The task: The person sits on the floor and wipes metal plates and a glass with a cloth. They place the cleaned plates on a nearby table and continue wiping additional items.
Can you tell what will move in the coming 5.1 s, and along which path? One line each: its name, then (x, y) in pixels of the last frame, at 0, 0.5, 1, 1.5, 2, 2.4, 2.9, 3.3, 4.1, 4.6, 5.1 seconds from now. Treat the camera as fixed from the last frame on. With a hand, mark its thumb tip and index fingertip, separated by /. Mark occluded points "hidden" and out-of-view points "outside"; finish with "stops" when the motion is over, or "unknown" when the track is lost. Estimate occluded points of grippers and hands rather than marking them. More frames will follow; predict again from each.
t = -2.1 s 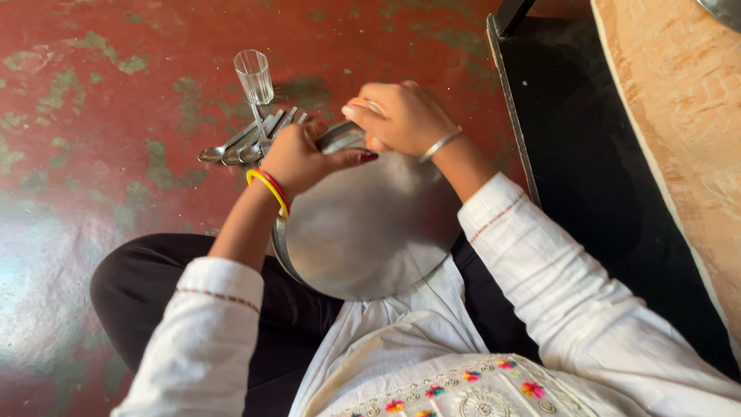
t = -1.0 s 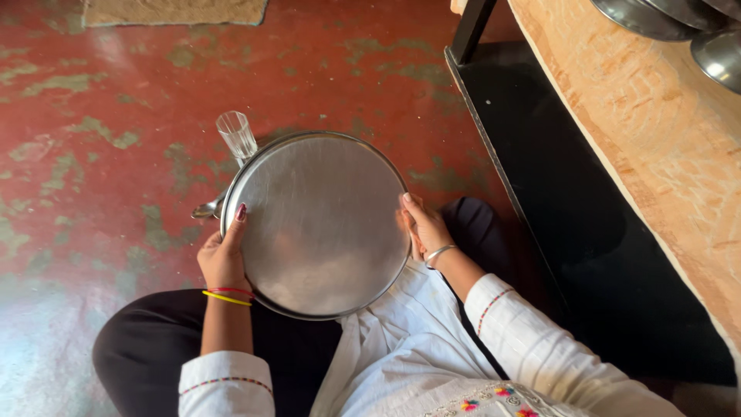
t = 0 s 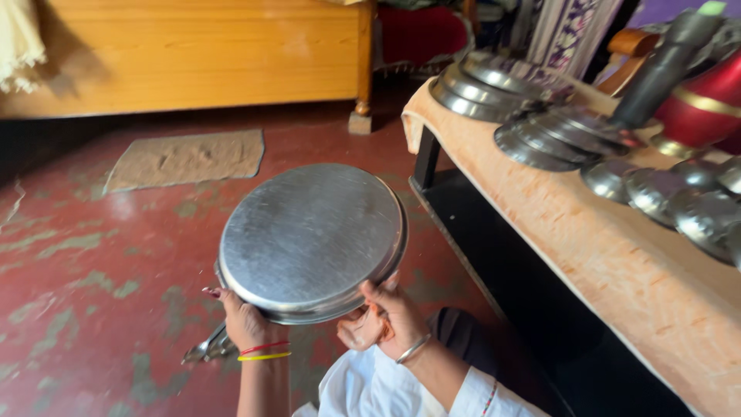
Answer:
large round steel plate: (313, 241) (371, 156) (455, 53) (529, 47) (557, 64) (546, 75) (536, 81) (532, 81) (533, 79) (538, 78) (541, 77)
small orange cloth: (364, 324) (394, 234) (466, 123) (517, 85) (539, 87) (527, 95) (504, 95) (498, 94) (497, 97) (531, 80) (528, 79)
left hand: (212, 287)/(236, 260) (292, 186)/(307, 170) (393, 68)/(403, 72) (490, 102)/(487, 93) (524, 128)/(522, 85) (520, 125)/(523, 87) (521, 126)/(509, 88) (514, 124)/(492, 90) (506, 143)/(490, 107) (505, 143)/(492, 110) (500, 144)/(490, 111)
right hand: (370, 287)/(368, 280) (399, 204)/(407, 193) (481, 94)/(487, 90) (536, 60)/(540, 62) (560, 64)/(562, 68) (547, 75)/(550, 77) (531, 77)/(527, 79) (526, 77)/(522, 78) (523, 77)/(518, 77) (528, 95)/(529, 92) (528, 96)/(534, 84)

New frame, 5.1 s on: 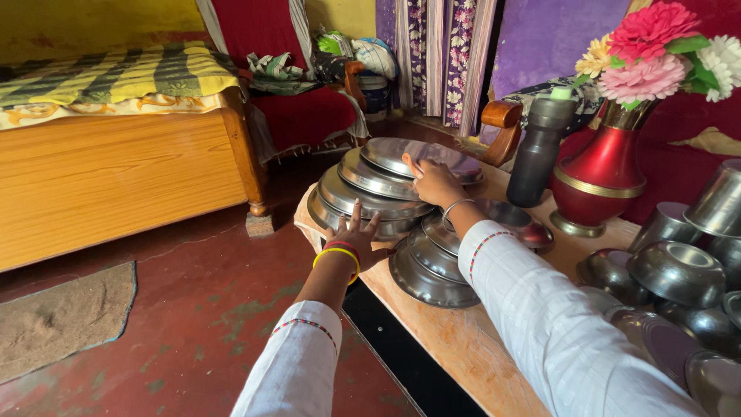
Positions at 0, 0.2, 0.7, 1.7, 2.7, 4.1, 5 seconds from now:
small orange cloth: (412, 166) (408, 171) (353, 187) outside outside outside outside
left hand: (395, 253)/(379, 211) (387, 256)/(369, 216) (338, 293)/(315, 243) outside outside outside outside
right hand: (416, 184)/(419, 169) (413, 186)/(417, 171) (368, 209)/(365, 192) outside outside outside outside

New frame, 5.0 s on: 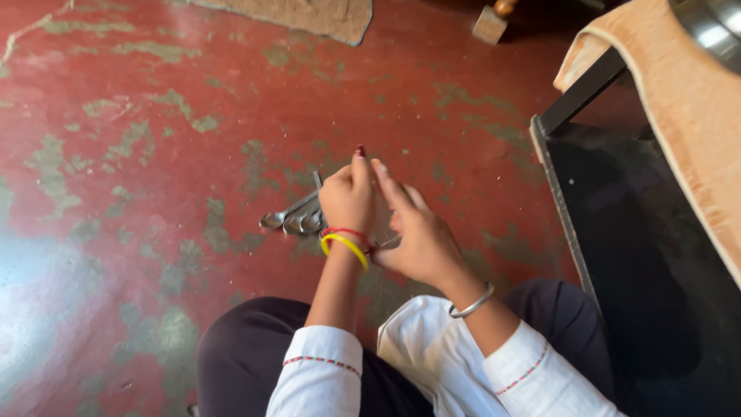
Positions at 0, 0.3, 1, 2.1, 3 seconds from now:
clear ribbed drinking glass: (381, 220) (379, 203) (376, 212) (367, 194) (374, 194)
small orange cloth: (391, 208) (401, 209) (403, 223) (374, 189) (382, 196)
left hand: (355, 153)/(365, 185) (338, 149)/(351, 173) (334, 164)/(345, 178) (334, 172)/(352, 161) (339, 175)/(357, 157)
right hand: (373, 251)/(384, 160) (368, 240)/(376, 157) (372, 249)/(379, 171) (380, 192)/(367, 182) (381, 195)/(376, 185)

